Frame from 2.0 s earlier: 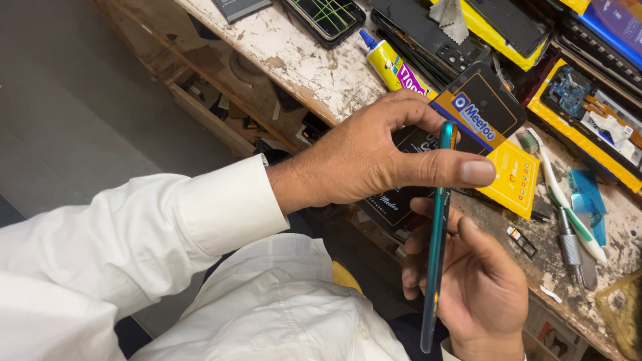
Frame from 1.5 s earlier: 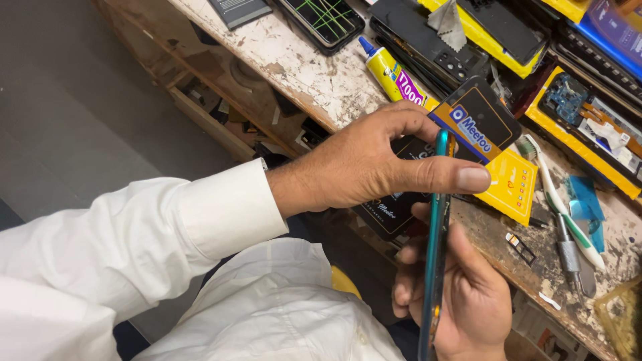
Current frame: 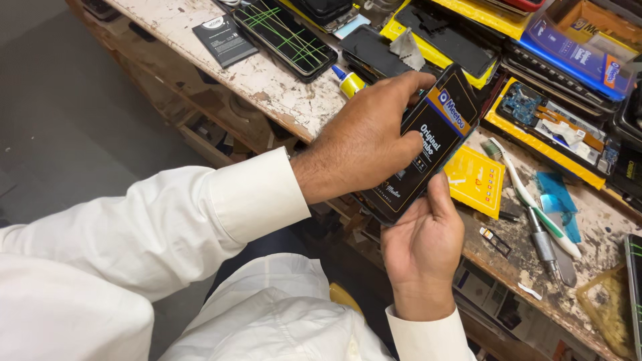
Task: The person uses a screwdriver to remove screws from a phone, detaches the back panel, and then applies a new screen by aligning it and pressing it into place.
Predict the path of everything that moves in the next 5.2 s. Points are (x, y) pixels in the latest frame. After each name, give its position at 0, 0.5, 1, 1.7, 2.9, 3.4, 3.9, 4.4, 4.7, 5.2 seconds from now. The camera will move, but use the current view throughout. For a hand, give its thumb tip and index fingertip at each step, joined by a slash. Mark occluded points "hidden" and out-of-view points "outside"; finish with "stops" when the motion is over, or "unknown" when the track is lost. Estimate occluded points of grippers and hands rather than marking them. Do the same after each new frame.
teal phone body: (426, 152) (429, 152) (430, 149) (449, 131) (463, 157) (466, 151) (447, 159) (429, 181) (428, 186) (433, 188)
black Meetoo replacement screen: (423, 145) (425, 147) (430, 149) (453, 142) (462, 166) (462, 161) (445, 167) (429, 190) (429, 194) (431, 197)
left hand: (412, 134)/(423, 77) (410, 143)/(420, 86) (411, 146)/(418, 96) (415, 155)/(423, 131) (400, 161)/(404, 142) (388, 154)/(399, 127) (386, 161)/(391, 140) (391, 200)/(395, 188) (388, 201)/(399, 188) (384, 200)/(395, 180)
right hand: (444, 176)/(425, 146) (445, 175)/(429, 143) (435, 171)/(426, 143) (434, 175)/(432, 149) (519, 166)/(532, 161) (534, 179)/(544, 176) (524, 176)/(527, 173) (468, 184)/(485, 156) (441, 199)/(445, 179) (460, 195)/(469, 178)

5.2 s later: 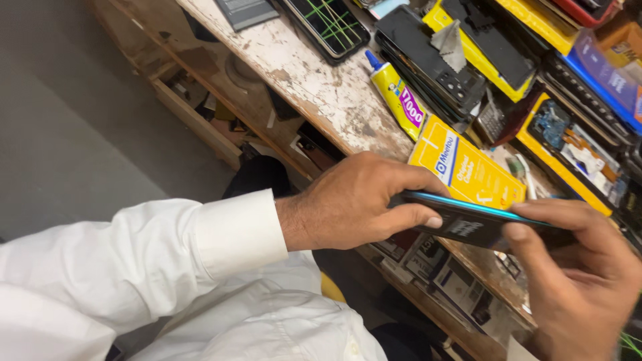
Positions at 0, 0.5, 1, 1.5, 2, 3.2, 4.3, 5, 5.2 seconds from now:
teal phone body: (485, 216) (480, 213) (463, 219) (459, 211) (456, 224) (473, 238) (459, 234) stops
black Meetoo replacement screen: (481, 226) (476, 222) (463, 221) (459, 218) (456, 230) (471, 247) (458, 238) (459, 244) (460, 245)
left hand: (434, 225)/(444, 201) (432, 216)/(441, 186) (450, 199)/(451, 174) (448, 225)/(460, 201) (449, 232)/(465, 208) (445, 243)/(451, 216) (439, 239)/(447, 220) (437, 240)/(445, 220) (437, 239)/(442, 221)
right hand: (509, 224)/(522, 208) (507, 234)/(524, 215) (481, 260)/(496, 256) (480, 226)/(508, 203) (490, 230)/(512, 219) (488, 244)/(502, 242) (463, 243)/(477, 229) (476, 252)/(491, 234) (475, 255)/(490, 238)

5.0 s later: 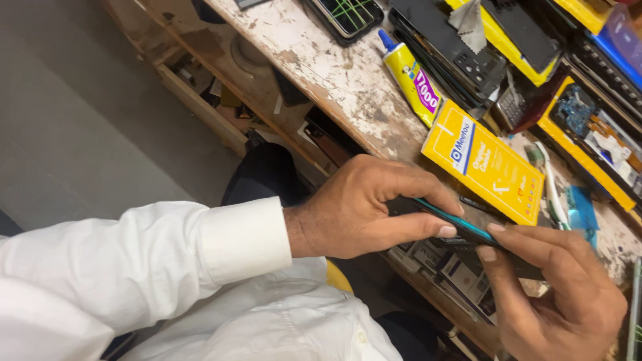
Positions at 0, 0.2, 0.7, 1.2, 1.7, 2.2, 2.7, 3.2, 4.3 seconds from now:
teal phone body: (471, 231) (473, 231) (459, 229) (454, 239) (454, 238) (434, 180) (440, 177) (439, 180) (454, 183)
black Meetoo replacement screen: (468, 240) (469, 241) (452, 243) (449, 247) (450, 246) (432, 182) (439, 178) (438, 181) (451, 185)
left hand: (445, 236)/(454, 215) (445, 235)/(451, 216) (449, 221)/(450, 212) (444, 218)/(454, 208) (443, 214)/(446, 205) (465, 166)/(435, 118) (462, 160)/(441, 117) (475, 188)/(438, 115) (476, 215)/(444, 115)
right hand: (486, 247)/(502, 229) (485, 250)/(501, 232) (468, 230)/(482, 219) (469, 237)/(493, 219) (475, 235)/(502, 223) (481, 205)/(488, 192) (489, 189)/(517, 167) (474, 189)/(507, 198) (534, 166)/(580, 143)

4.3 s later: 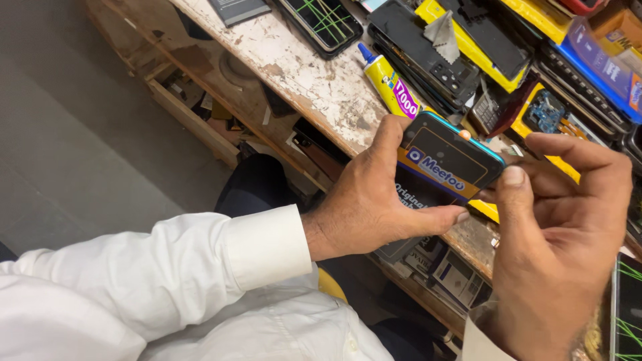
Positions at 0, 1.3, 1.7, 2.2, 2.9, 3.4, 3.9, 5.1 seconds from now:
teal phone body: (436, 186) (427, 185) (389, 89) (373, 104) (381, 94) (383, 99) (408, 141) (442, 206)
black Meetoo replacement screen: (434, 188) (426, 185) (386, 89) (366, 106) (375, 95) (378, 100) (402, 139) (436, 201)
smartphone in gold-brown case: hidden hidden hidden hidden (559, 201) (587, 167) (537, 153) (493, 170)
left hand: (458, 215)/(425, 122) (462, 161)/(435, 117) (407, 55)/(386, 37) (377, 63)/(370, 39) (387, 49)/(382, 29) (387, 59)/(380, 31) (431, 81)/(440, 71) (472, 173)/(478, 137)
right hand: (508, 167)/(547, 146) (496, 221)/(518, 209) outside/(403, 348) (477, 322)/(493, 217) (528, 325)/(555, 171) (515, 250)/(584, 178) (497, 217)/(548, 167) (483, 217)/(505, 188)

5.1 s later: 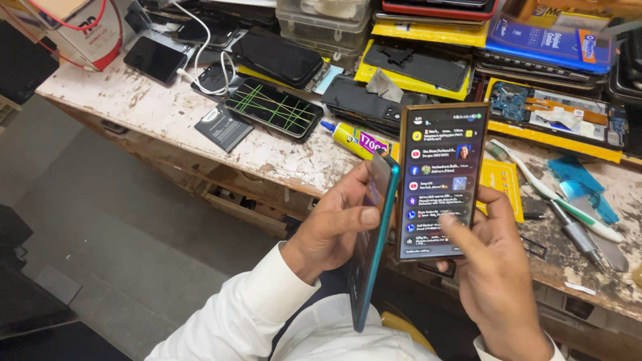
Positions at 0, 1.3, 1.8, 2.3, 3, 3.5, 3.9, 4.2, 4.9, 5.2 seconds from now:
teal phone body: (375, 241) (379, 264) (355, 259) (370, 250) (410, 241) (411, 252) (411, 260) (409, 261) (399, 262) (403, 258)
black Meetoo replacement screen: (368, 239) (373, 263) (347, 260) (364, 250) (406, 241) (406, 252) (407, 260) (406, 261) (397, 262) (400, 258)
smartphone in gold-brown case: (440, 183) (538, 175) (402, 90) (394, 95) stops
left hand: (373, 211)/(393, 170) (375, 230)/(401, 196) (343, 216)/(369, 185) (360, 212)/(374, 187) (414, 214)/(407, 178) (408, 215)/(414, 182) (414, 235)/(417, 191) (414, 244)/(412, 198) (406, 234)/(405, 203) (407, 231)/(405, 202)
right hand: (445, 229)/(460, 193) (621, 131)/(572, 143) (421, 41)/(415, 62) (460, 82)/(465, 68) (416, 295)/(430, 261) (441, 268)/(441, 244) (435, 255)/(437, 238) (439, 256)/(436, 246) (437, 248)/(430, 234) (433, 255)/(429, 233)

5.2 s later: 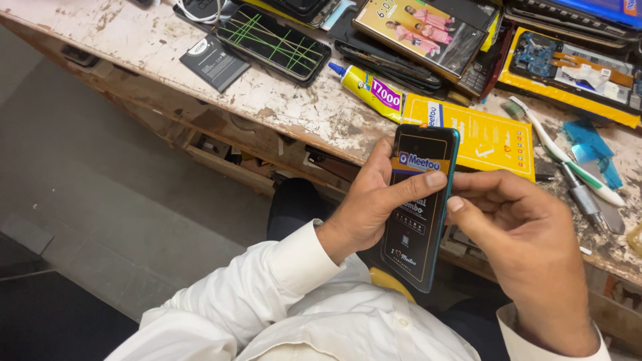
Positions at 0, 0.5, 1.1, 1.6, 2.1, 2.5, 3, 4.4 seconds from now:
teal phone body: (421, 208) (421, 209) (420, 211) (414, 213) (426, 182) (476, 138) (454, 132) (462, 158)
black Meetoo replacement screen: (418, 208) (418, 209) (418, 211) (412, 213) (423, 182) (473, 139) (450, 134) (460, 158)
left hand: (433, 178)/(427, 149) (434, 183)/(428, 147) (436, 195)/(425, 148) (432, 195)/(420, 150) (443, 155)/(427, 120) (511, 119)/(476, 71) (486, 117)/(456, 63) (485, 129)/(466, 97)
right hand: (455, 205)/(451, 183) (455, 205)/(450, 189) (464, 199)/(456, 187) (458, 200)/(450, 190) (480, 186)/(470, 170) (531, 140)/(544, 109) (565, 215)/(585, 190) (535, 210)/(545, 176)

